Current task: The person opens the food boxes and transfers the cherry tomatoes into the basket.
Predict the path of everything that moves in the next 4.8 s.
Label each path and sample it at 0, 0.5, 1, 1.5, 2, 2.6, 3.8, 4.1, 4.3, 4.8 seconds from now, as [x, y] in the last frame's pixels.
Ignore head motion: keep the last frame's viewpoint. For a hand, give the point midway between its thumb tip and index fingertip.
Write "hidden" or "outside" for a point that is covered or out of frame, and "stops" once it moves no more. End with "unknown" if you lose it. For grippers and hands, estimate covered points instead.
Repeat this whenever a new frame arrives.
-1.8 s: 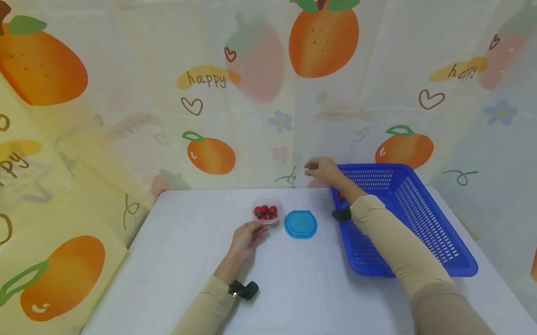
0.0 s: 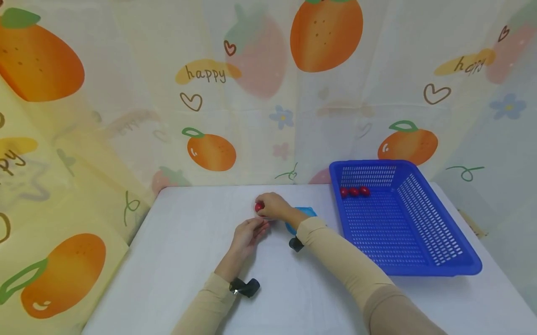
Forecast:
red cherry tomato: [259, 207] [271, 188] [300, 165] [344, 161] [365, 184] [367, 198] stops
right hand: [253, 207] [264, 189] [292, 167] [336, 161] [358, 185] [359, 198] [321, 167] [301, 168] [287, 174] [266, 193]

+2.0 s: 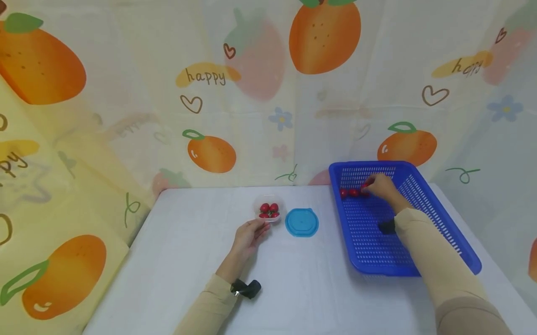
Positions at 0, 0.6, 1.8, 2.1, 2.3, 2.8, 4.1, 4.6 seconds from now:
red cherry tomato: [365, 185] [367, 199] stops
right hand: [358, 186] [359, 199] [321, 168] [301, 169] [287, 175] [266, 195] [263, 208] [263, 208]

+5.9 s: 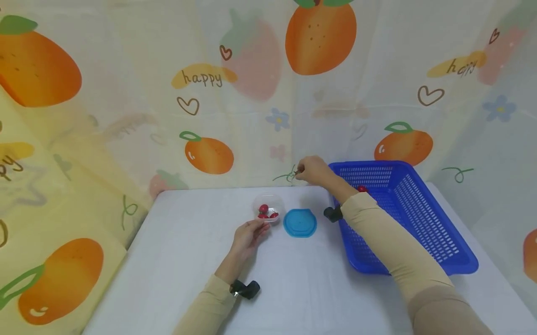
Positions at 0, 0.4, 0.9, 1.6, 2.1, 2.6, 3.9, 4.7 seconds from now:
red cherry tomato: [298, 173] [330, 175] [346, 193] [344, 202] stops
right hand: [293, 176] [324, 175] [340, 193] [338, 202] [340, 183] [324, 170] [259, 203] [260, 213]

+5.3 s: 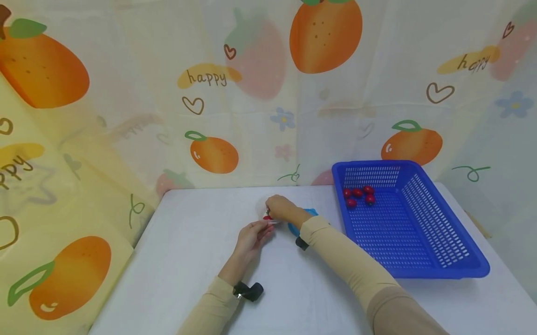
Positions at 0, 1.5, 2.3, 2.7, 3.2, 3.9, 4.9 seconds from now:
red cherry tomato: [269, 210] [300, 169] [353, 187] [358, 198] [356, 213] stops
right hand: [265, 213] [291, 175] [345, 188] [349, 205] [347, 212] [332, 180] [273, 198]

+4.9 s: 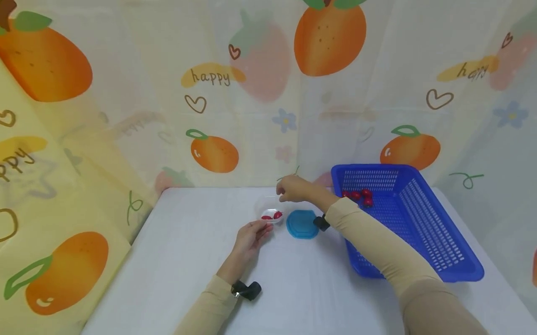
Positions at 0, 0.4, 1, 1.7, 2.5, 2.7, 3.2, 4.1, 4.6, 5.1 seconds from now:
red cherry tomato: [278, 215] [278, 215] hidden hidden [271, 204] [276, 200] [293, 177] [342, 176] [360, 195] [364, 210]
right hand: [273, 199] [268, 211] [267, 215] [267, 214] [268, 208] [270, 202] [285, 180] [334, 180] [353, 199] [354, 211]

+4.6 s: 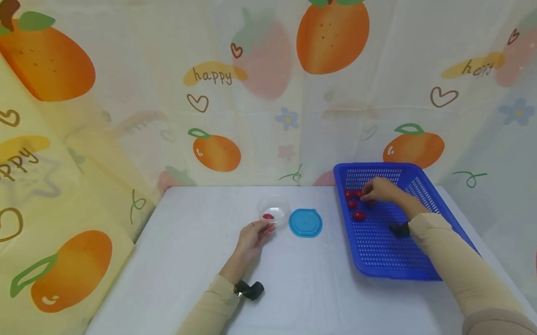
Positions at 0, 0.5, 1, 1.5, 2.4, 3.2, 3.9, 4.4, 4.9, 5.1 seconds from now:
red cherry tomato: [363, 194] [367, 209] [366, 213] [367, 213] [367, 213] [367, 213] [367, 213] [367, 213] [367, 213] hidden
red cherry tomato: [268, 217] [268, 217] [268, 217] [268, 217] [268, 217] [268, 217] [268, 216] [269, 211] [275, 197] [282, 189]
right hand: [355, 198] [356, 210] [354, 210] [349, 189] [307, 181] [266, 206] [262, 218] [264, 214] [268, 198] [275, 189]

